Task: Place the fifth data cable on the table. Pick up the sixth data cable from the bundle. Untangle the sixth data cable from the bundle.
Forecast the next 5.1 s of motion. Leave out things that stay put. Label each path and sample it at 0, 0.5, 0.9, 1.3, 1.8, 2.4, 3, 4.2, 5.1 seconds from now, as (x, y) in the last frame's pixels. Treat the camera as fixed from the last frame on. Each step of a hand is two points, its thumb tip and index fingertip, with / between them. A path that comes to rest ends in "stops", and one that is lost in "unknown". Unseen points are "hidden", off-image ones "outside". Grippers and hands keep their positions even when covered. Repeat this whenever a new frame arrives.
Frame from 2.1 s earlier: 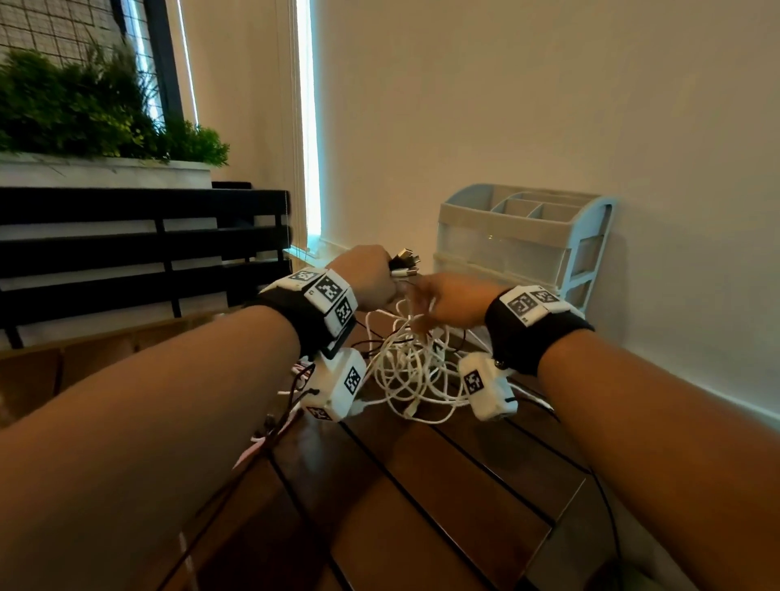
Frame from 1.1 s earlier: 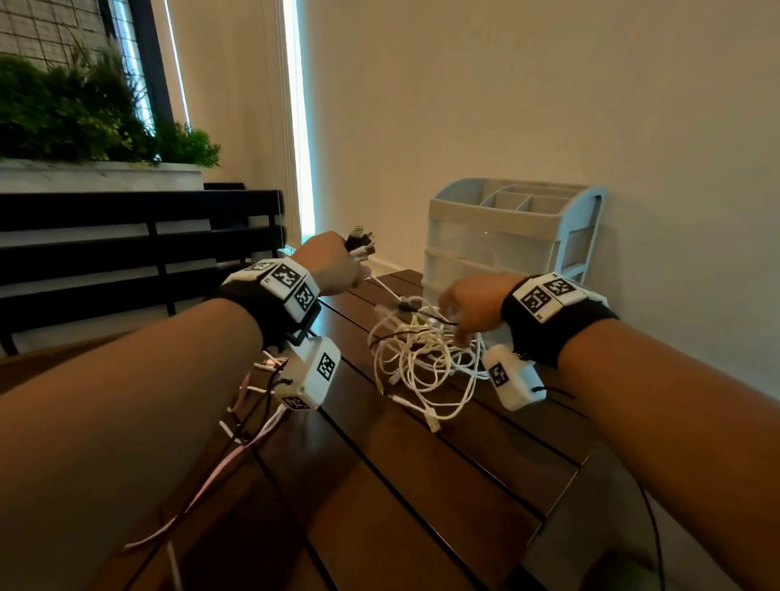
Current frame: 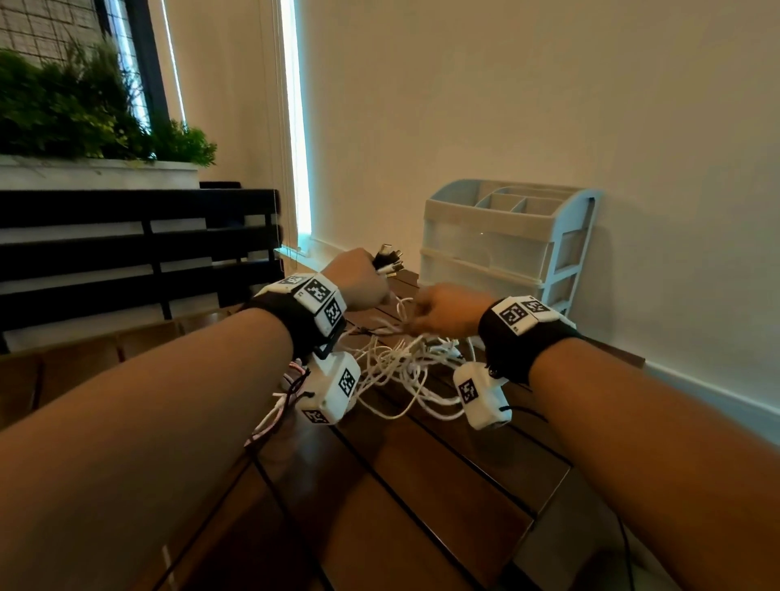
bunch of pink, black and white data cables: (386, 261) (374, 206) (355, 243) (391, 249) (359, 227) (368, 245) (392, 271) (387, 241) (389, 224)
tangled bundle of white cables: (406, 366) (434, 359) (434, 359) (434, 359) (434, 359) (435, 361) (436, 357) (433, 366) (437, 353)
left hand: (393, 294)/(379, 287) (384, 239)/(367, 235) (345, 268)/(332, 264) (396, 274)/(381, 269) (359, 245)/(331, 247) (379, 261)/(353, 276) (406, 287)/(382, 301) (423, 245)/(405, 280) (411, 236)/(386, 258)
right hand: (400, 331)/(414, 327) (410, 297)/(401, 280) (434, 296)/(434, 303) (417, 281)/(428, 290) (384, 321)/(391, 325) (467, 367)/(452, 348) (442, 306)/(446, 306) (403, 291)/(396, 296) (421, 299)/(417, 304)

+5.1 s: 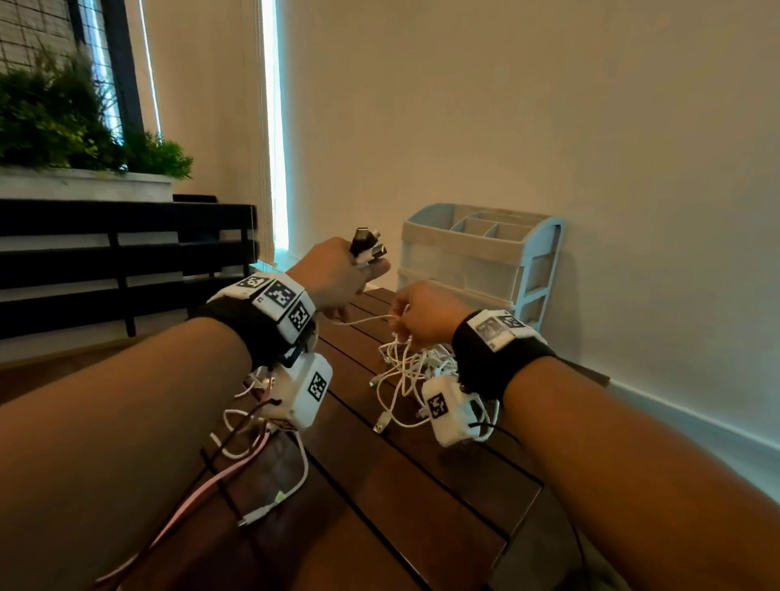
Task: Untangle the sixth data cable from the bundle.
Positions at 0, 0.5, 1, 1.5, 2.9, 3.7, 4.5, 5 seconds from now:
bunch of pink, black and white data cables: (367, 246) (381, 265) (352, 251) (364, 239) (396, 297) (363, 284) (354, 291) (391, 269)
tangled bundle of white cables: (412, 375) (409, 374) (426, 356) (419, 376) (410, 364) (406, 352) (423, 360) (422, 375)
left hand: (388, 259)/(363, 280) (401, 278)/(379, 296) (357, 263)/(333, 272) (372, 249)/(353, 261) (393, 316)/(382, 323) (366, 296)/(352, 306) (355, 303)/(339, 314) (393, 279)/(384, 287)
right hand: (398, 320)/(394, 325) (401, 300)/(395, 313) (414, 307)/(417, 310) (412, 356)/(397, 340) (401, 322)/(406, 321) (448, 316)/(461, 338) (427, 324)/(442, 342) (423, 329)/(425, 333)

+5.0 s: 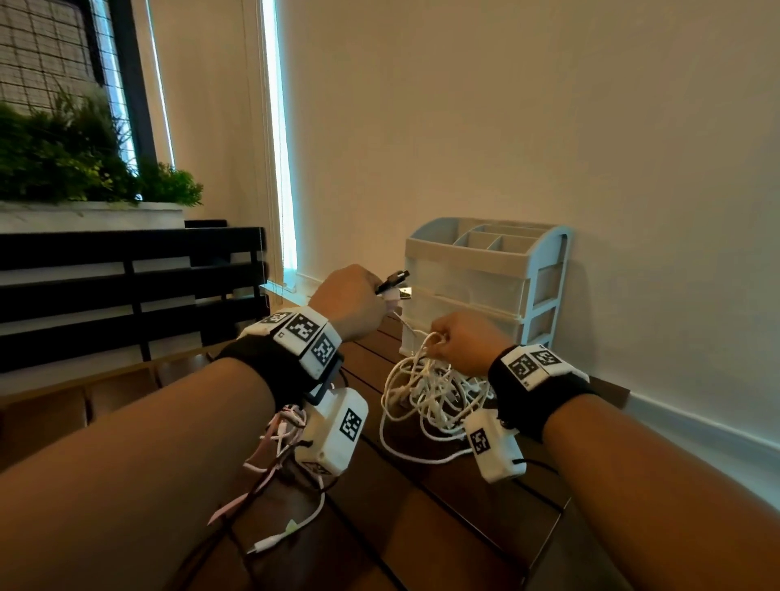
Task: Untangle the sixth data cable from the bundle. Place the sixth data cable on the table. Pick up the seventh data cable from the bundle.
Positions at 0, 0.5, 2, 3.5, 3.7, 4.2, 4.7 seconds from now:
bunch of pink, black and white data cables: (392, 288) (360, 255) (379, 270) (334, 252) (360, 268) (388, 269) (323, 273)
tangled bundle of white cables: (429, 396) (420, 410) (416, 392) (413, 372) (417, 392) (398, 394) (414, 392)
left hand: (394, 298)/(386, 307) (364, 270)/(356, 288) (385, 283)/(375, 287) (349, 272)/(339, 276) (372, 291)/(361, 295) (402, 293)/(395, 296) (328, 300)/(318, 305)
right hand: (428, 348)/(431, 351) (397, 356)/(380, 323) (438, 372)/(443, 370) (439, 388)/(456, 381) (405, 359)/(432, 345) (384, 328)/(390, 326) (431, 369)/(427, 363)

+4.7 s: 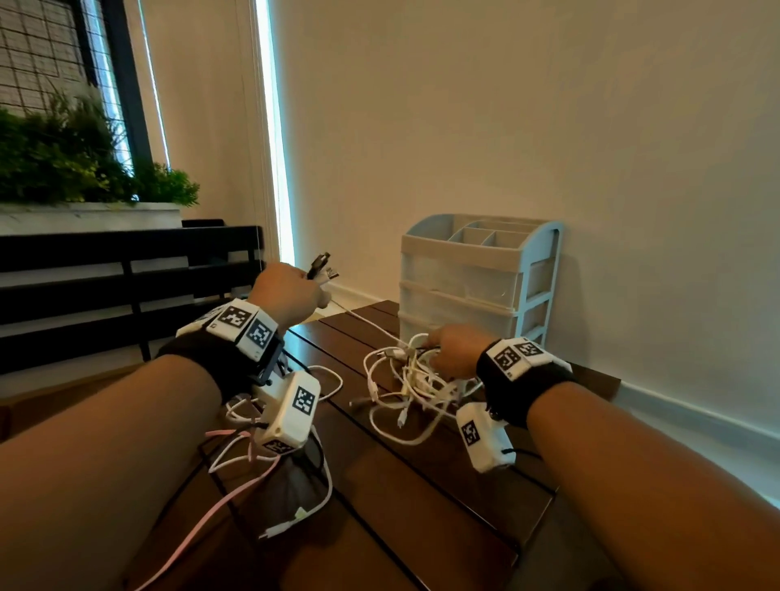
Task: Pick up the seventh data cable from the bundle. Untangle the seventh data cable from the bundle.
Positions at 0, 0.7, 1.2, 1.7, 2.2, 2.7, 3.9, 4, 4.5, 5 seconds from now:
bunch of pink, black and white data cables: (322, 269) (385, 307) (344, 257) (368, 292) (412, 333) (415, 341) (361, 281) (365, 284) (364, 285) (386, 274)
tangled bundle of white cables: (412, 384) (405, 391) (425, 392) (415, 392) (417, 402) (421, 392) (420, 374) (425, 374) (412, 384) (413, 374)
left hand: (328, 296)/(318, 300) (385, 331)/(375, 329) (359, 278)/(355, 285) (355, 301)/(357, 305) (398, 347)/(395, 353) (401, 350)/(393, 360) (365, 300)/(349, 305) (368, 305)/(355, 310) (363, 306)/(348, 313) (385, 288)/(368, 296)
right hand: (428, 361)/(425, 356) (420, 351)/(429, 356) (429, 340)/(432, 334) (418, 345)/(424, 355) (413, 350)/(412, 352) (427, 348)/(413, 329) (447, 360)/(446, 369) (454, 350)/(448, 353) (412, 358)/(411, 347) (425, 358)/(413, 365)

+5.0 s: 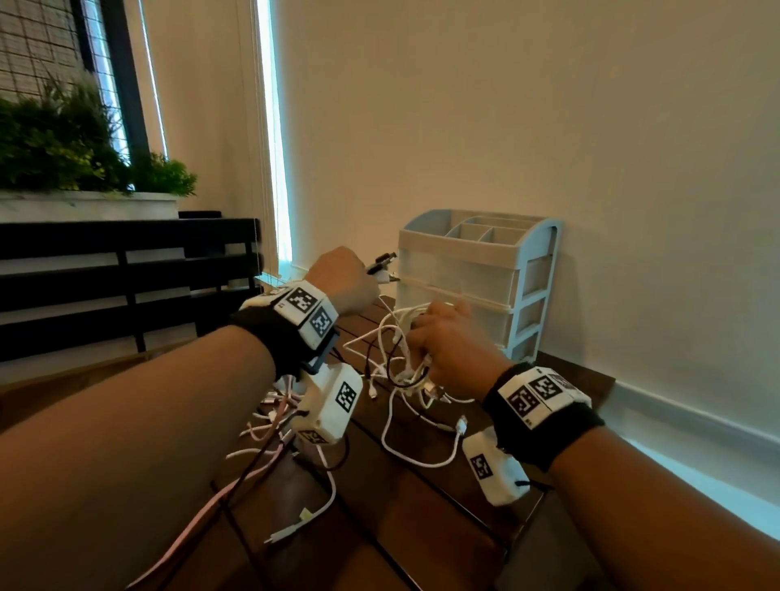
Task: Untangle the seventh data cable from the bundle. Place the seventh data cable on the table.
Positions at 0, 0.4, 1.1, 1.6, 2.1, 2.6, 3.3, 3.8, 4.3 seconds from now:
bunch of pink, black and white data cables: (381, 268) (349, 248) (350, 258) (346, 262) (412, 302) (363, 264) (385, 267) (331, 251) (358, 251)
tangled bundle of white cables: (407, 369) (420, 360) (419, 385) (421, 348) (422, 386) (415, 357) (415, 388) (446, 358) (424, 392)
left hand: (380, 283)/(363, 290) (350, 269)/(333, 278) (349, 275)/(332, 286) (343, 281)/(327, 288) (395, 311)/(391, 319) (367, 274)/(357, 291) (391, 278)/(380, 289) (338, 271)/(326, 276) (363, 265)/(359, 281)
right hand: (420, 354)/(407, 361) (457, 359)/(458, 368) (409, 337)/(414, 332) (425, 297)/(423, 303) (395, 335)/(403, 328) (438, 373)/(449, 375) (425, 377)/(418, 357) (490, 339)/(496, 355) (419, 368)/(432, 374)

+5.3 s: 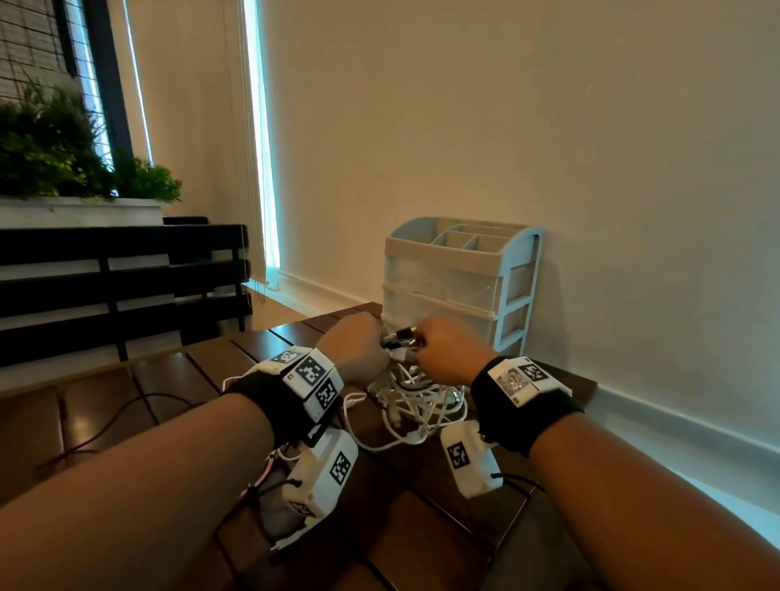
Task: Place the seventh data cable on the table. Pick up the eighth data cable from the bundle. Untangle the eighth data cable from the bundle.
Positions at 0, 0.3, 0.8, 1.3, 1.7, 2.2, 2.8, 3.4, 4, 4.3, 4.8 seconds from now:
bunch of pink, black and white data cables: (401, 340) (352, 294) (368, 297) (346, 292) (367, 295) (349, 273) (297, 249) (355, 272) (382, 311) (294, 266) (304, 266)
tangled bundle of white cables: (414, 402) (407, 358) (382, 381) (398, 361) (381, 388) (390, 373) (443, 396) (418, 392) (427, 410) (448, 372) (432, 387)
left hand: (380, 354)/(377, 365) (360, 311)/(354, 317) (377, 321)/(368, 323) (352, 317)/(341, 318) (371, 317)/(358, 318) (355, 294)/(344, 302) (309, 270)/(298, 272) (356, 284)/(348, 291) (379, 329)/(369, 334) (302, 276)/(288, 293) (307, 279)/(298, 294)
right hand: (414, 349)/(422, 360) (442, 345)/(452, 362) (374, 367)/(392, 345) (434, 364)/(431, 365) (391, 380)/(375, 359) (433, 368)/(432, 368) (433, 395)/(434, 373) (406, 349)/(411, 355) (425, 374)/(419, 368) (474, 345)/(477, 349) (418, 336)/(415, 301)

